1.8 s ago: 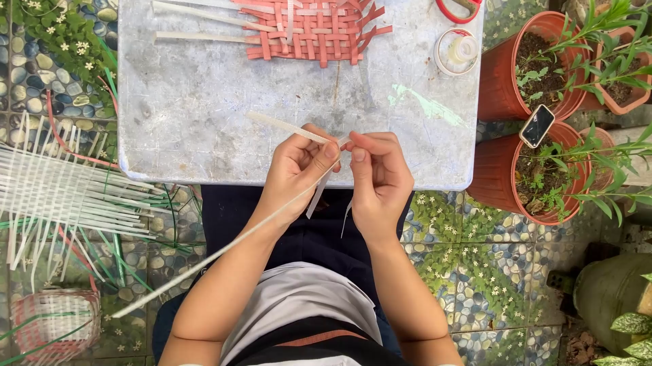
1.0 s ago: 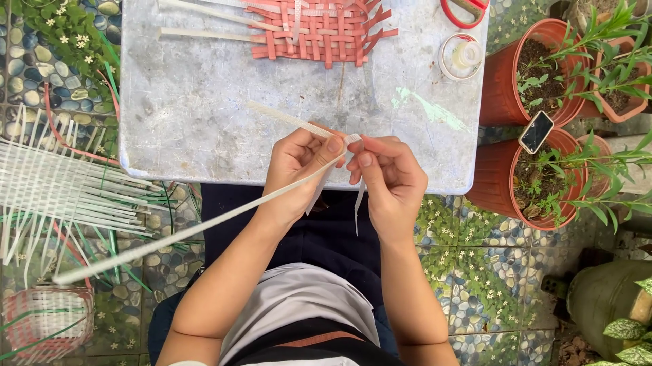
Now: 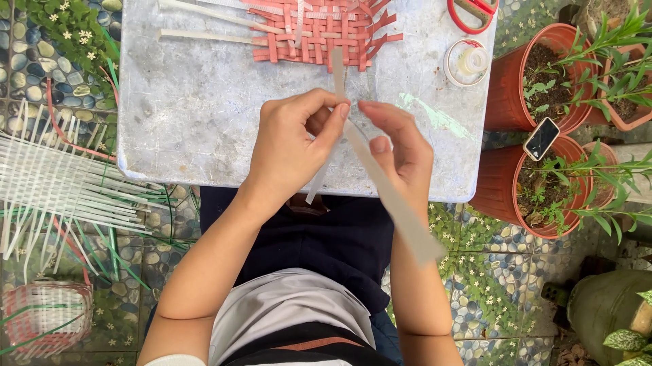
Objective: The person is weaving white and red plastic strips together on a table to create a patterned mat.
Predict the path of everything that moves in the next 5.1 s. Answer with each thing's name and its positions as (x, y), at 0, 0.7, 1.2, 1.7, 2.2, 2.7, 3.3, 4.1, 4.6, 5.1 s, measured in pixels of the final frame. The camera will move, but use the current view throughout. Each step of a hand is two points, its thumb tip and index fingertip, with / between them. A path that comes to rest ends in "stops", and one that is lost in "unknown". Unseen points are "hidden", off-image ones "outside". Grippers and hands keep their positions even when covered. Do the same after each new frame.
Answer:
bent white plastic strip: (332, 147) (345, 137) (305, 105) (297, 112) (301, 112) (290, 109) (309, 52) (293, 0) (249, 14) (204, 28)
bent white plastic strip: (369, 163) (440, 111) (378, 97) (369, 93) (380, 127) (367, 139) (407, 55) hidden hidden outside
left hand: (342, 104)/(347, 114) (363, 120)/(358, 99) (294, 111)/(298, 101) (282, 114)/(282, 107) (285, 120)/(284, 111) (296, 132)/(286, 93) (278, 95)/(264, 55) (290, 6)/outside outside unknown
right hand: (381, 136)/(367, 110) (408, 105)/(406, 99) (327, 105)/(331, 109) (345, 92)/(337, 99) (365, 128)/(359, 123) (330, 135)/(323, 129) (405, 52)/(401, 48) outside outside outside

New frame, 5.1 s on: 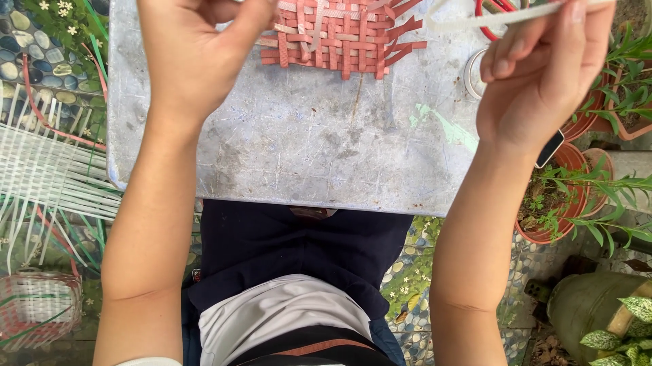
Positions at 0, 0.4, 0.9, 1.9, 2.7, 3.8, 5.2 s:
bent white plastic strip: (214, 41) (171, 53) (184, 109) (207, 93) (229, 147) (507, 104) (426, 97)
bent white plastic strip: (509, 17) (563, 83) (382, 126) (371, 131) stops
right hand: (569, 10)/(555, 8) (542, 113)/(514, 118) (406, 154)/(401, 147) (418, 157)/(422, 144) (407, 195)/(392, 173) (423, 80)/(408, 73) (380, 70)/(373, 67)

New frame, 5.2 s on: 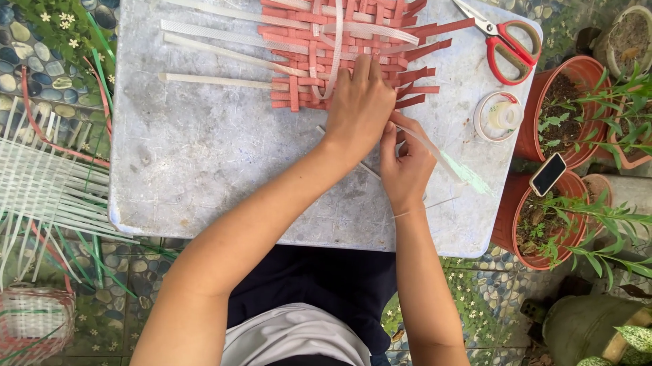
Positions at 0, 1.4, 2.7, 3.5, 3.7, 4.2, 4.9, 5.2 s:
bent white plastic strip: (438, 155) (448, 160) (403, 172) (382, 170) (391, 177) (394, 183) (406, 173) (412, 161)
left hand: (367, 92)/(372, 105) (360, 84)/(368, 96) (349, 87)/(363, 91) (353, 91)/(366, 92) (350, 97)/(364, 102) (339, 169)/(382, 138) (286, 227)/(303, 210) (286, 227)/(301, 210)
right hand: (392, 124)/(384, 119) (398, 124)/(390, 116) (391, 122)/(381, 117) (397, 129)/(385, 116) (430, 170)/(415, 153) (397, 216)/(401, 200) (396, 216)/(403, 195) (405, 205)/(416, 180)

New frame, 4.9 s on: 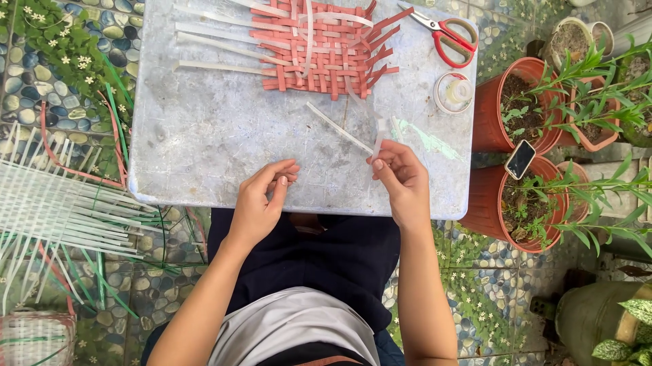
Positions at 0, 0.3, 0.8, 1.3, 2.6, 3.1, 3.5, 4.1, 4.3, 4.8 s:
bent white plastic strip: (379, 127) (381, 112) (363, 133) (363, 133) (363, 128) (379, 125) (389, 116) (371, 137) (373, 140) (404, 145)
left hand: (283, 178)/(296, 163) (283, 179)/(294, 163) (285, 180)/(296, 163) (287, 177)/(296, 160) (288, 177)/(296, 161) (289, 175)/(297, 160) (290, 174)/(297, 160) (333, 101)/(342, 80) (331, 99)/(340, 89) (328, 89)/(340, 86)
right hand: (375, 162)/(379, 143) (379, 145)/(385, 123) (380, 160)/(381, 137) (396, 176)/(390, 167) (378, 145)/(365, 142) (380, 132)/(383, 128) (386, 124)/(391, 125) (381, 141)/(373, 138) (391, 147)/(379, 144) (438, 155)/(440, 157)

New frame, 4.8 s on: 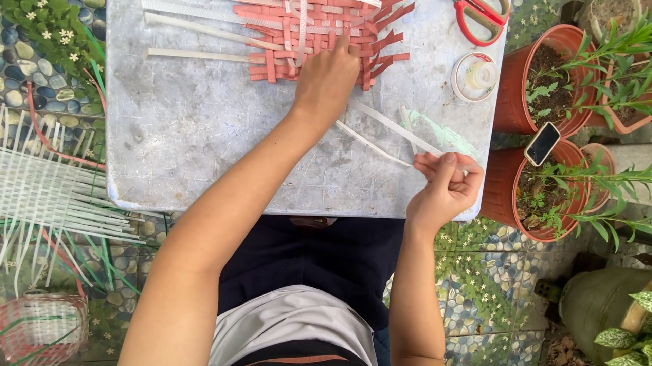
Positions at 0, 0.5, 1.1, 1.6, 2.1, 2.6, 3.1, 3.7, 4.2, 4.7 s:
bent white plastic strip: (413, 138) (413, 140) (387, 143) (388, 144) (390, 143) (379, 147) (367, 143) (364, 143) (358, 139) (359, 133)
left hand: (328, 71)/(342, 68) (327, 63)/(337, 75) (329, 61)/(335, 70) (325, 61)/(335, 71) (328, 61)/(337, 70) (329, 60)/(336, 70) (329, 58)/(338, 65) (321, 61)/(337, 64) (321, 61)/(339, 63) (331, 56)/(346, 57)
right hand: (452, 156)/(454, 158) (433, 167)/(432, 159) (394, 168)/(398, 159) (394, 169)/(398, 159) (396, 174)/(402, 164) (388, 174)/(392, 166) (372, 164)/(377, 155) (367, 164)/(373, 159) (360, 161)/(366, 156) (360, 156)/(365, 148)

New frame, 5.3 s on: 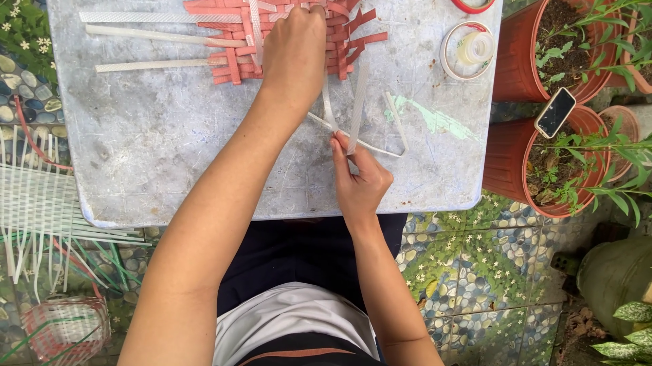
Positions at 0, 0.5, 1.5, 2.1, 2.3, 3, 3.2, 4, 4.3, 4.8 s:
red and white woven mat: (260, 22) (260, 22) (260, 22) (260, 22) (260, 22) (256, 43) (242, 65) (227, 82) (215, 86) (215, 86)
bent white plastic strip: (332, 122) (329, 131) (312, 146) (312, 146) (312, 146) (214, 189) (198, 197) (140, 227) (158, 164) (158, 164)
bent white plastic strip: (367, 145) (367, 145) (500, 167) (433, 150) (389, 130) (322, 173) (302, 227) (374, 37) (374, 27) (371, 16)
left hand: (302, 50)/(314, 32) (297, 52)/(313, 43) (311, 68)/(313, 44) (324, 73)/(316, 41) (300, 72)/(314, 42) (272, 108)/(280, 80) (252, 117)/(265, 99) (241, 148)/(251, 137) (148, 247)/(183, 206) (254, 192)/(226, 142)
right hand: (336, 144)/(341, 137) (330, 181)/(346, 145) (492, 185)/(490, 184) (440, 91)/(419, 82) (394, 70)/(376, 64) (327, 144)/(308, 142) (311, 201)/(295, 199) (332, 61)/(328, 58) (327, 57)/(336, 61) (307, 73)/(326, 64)

